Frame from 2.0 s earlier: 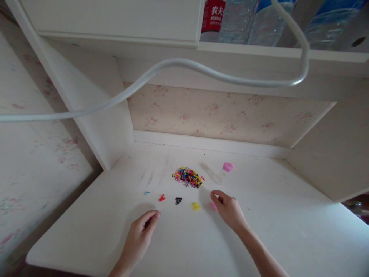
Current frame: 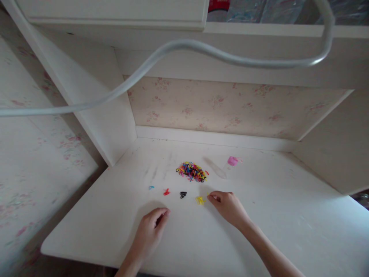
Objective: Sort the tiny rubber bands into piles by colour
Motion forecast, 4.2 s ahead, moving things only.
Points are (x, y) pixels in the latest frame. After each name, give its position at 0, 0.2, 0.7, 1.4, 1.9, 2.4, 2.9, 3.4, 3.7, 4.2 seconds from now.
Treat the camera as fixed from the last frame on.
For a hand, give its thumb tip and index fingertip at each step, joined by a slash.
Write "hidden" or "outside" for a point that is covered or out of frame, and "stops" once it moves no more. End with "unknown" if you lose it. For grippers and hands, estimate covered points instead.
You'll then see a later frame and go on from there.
blue rubber band: hidden hidden hidden (193, 179) (190, 176) (180, 172) (150, 187) (148, 190) stops
left hand: (168, 213)/(172, 213) (169, 213)/(172, 213) (169, 213)/(172, 216) (191, 184)/(190, 185) (190, 177)/(189, 180) (179, 172)/(179, 174) (148, 187)/(148, 187) (143, 199)/(144, 198) (142, 211)/(143, 209) (141, 210)/(144, 207)
right hand: (211, 195)/(209, 201) (207, 197)/(206, 201) (219, 192)/(217, 198) (238, 197)/(233, 199) (238, 196)/(232, 198) (237, 197)/(232, 198) (236, 198)/(232, 199) (234, 197)/(230, 199) (210, 188)/(208, 190) (190, 171)/(189, 168)

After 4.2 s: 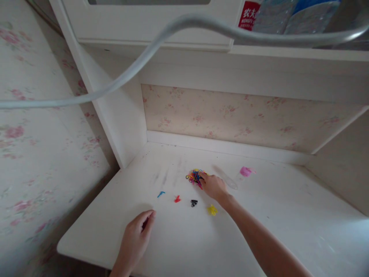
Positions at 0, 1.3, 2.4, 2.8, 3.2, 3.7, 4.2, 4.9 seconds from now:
blue rubber band: (199, 178) (186, 185) (153, 188) (161, 191) stops
left hand: (155, 216)/(157, 213) (155, 216)/(158, 215) (150, 200)/(150, 198) (153, 194)/(159, 190) (155, 190)/(157, 188) (152, 190)/(153, 188) (161, 192)/(163, 192) (188, 179)/(187, 177)
right hand: (202, 179)/(200, 176) (190, 184)/(187, 186) (226, 225)/(222, 226) (257, 243)/(254, 241) (256, 243)/(251, 240) (255, 242)/(250, 240) stops

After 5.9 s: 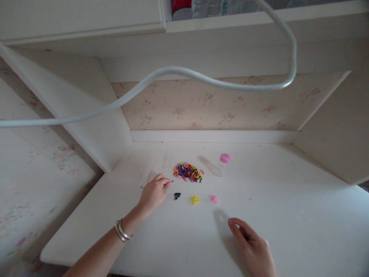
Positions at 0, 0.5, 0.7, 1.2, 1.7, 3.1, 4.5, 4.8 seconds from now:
black rubber band: (172, 182) (177, 195) (177, 196) hidden hidden hidden hidden hidden
pink rubber band: (202, 172) (202, 172) (202, 172) (202, 172) (203, 173) (205, 170) (213, 199) hidden
left hand: (169, 182)/(171, 185) (174, 197)/(177, 199) (169, 198)/(172, 199) (154, 217)/(158, 215) (155, 219)/(159, 218) (156, 220)/(162, 222) (168, 207)/(171, 209) (185, 188)/(183, 190)
right hand: (231, 224)/(228, 225) (230, 224)/(229, 225) (231, 224)/(229, 225) (223, 214)/(222, 216) (205, 174)/(206, 176) (203, 171)/(205, 173) (222, 217)/(221, 216) (220, 216)/(218, 216)

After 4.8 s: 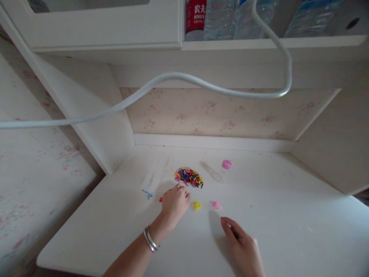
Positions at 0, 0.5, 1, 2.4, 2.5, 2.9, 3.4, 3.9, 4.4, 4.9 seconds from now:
red rubber band: (186, 184) (186, 182) (173, 183) (162, 197) hidden hidden hidden hidden hidden hidden
red rubber band: hidden hidden hidden hidden hidden hidden (193, 178) (196, 178) (198, 181) (202, 178)
left hand: (188, 193)/(186, 194) (186, 182)/(184, 185) (170, 185)/(170, 187) (153, 213)/(155, 211) (153, 213)/(155, 212) stops
right hand: (223, 222)/(220, 222) (224, 223)/(219, 223) (223, 223)/(219, 224) (214, 206)/(213, 206) (208, 195)/(206, 194) (195, 181)/(193, 180) (194, 180)/(195, 183) (198, 178)/(197, 181) (200, 181)/(198, 183) (206, 177)/(204, 179)

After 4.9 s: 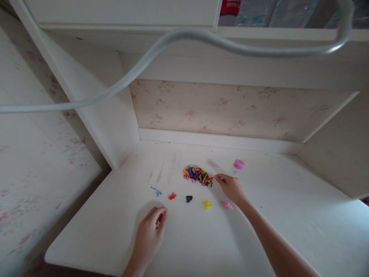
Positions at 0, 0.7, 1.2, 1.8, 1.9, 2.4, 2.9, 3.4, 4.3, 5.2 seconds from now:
red rubber band: (213, 177) (191, 188) (172, 196) (173, 196) hidden hidden hidden hidden hidden hidden
black rubber band: hidden hidden hidden hidden hidden hidden (214, 177) (209, 175) (192, 199) (191, 199)
left hand: (167, 214)/(169, 212) (167, 213)/(169, 214) (167, 213)/(169, 213) (167, 215)/(170, 215) (168, 214)/(170, 215) (204, 195)/(204, 192) (213, 176)/(211, 180) (208, 173)/(208, 175) (188, 204)/(189, 204) (179, 226)/(181, 225)
right hand: (217, 176)/(214, 178) (196, 191)/(191, 191) (174, 199)/(175, 203) (199, 212)/(196, 216) (214, 215)/(209, 217) (243, 217)/(237, 219) (242, 215)/(236, 219) (243, 216)/(236, 220) (242, 217)/(236, 220) (227, 197)/(224, 198)

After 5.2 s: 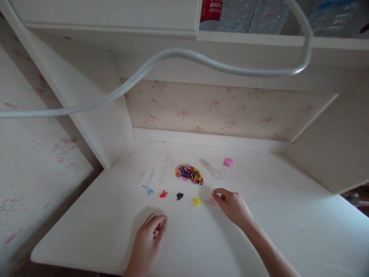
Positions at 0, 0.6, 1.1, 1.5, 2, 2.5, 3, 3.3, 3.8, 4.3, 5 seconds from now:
black rubber band: (202, 182) (200, 181) (201, 181) (205, 179) (205, 180) (205, 177) (205, 176) (205, 176) (205, 176) (180, 192) (179, 195)
right hand: (215, 193)/(213, 195) (202, 182)/(203, 183) (203, 182)/(203, 181) (210, 182)/(209, 184) (210, 181)/(208, 182) (208, 181)/(207, 178) (208, 178)/(207, 179) (208, 178)/(208, 180) (208, 177)/(208, 180) (184, 193)/(185, 197) (205, 192)/(203, 195)

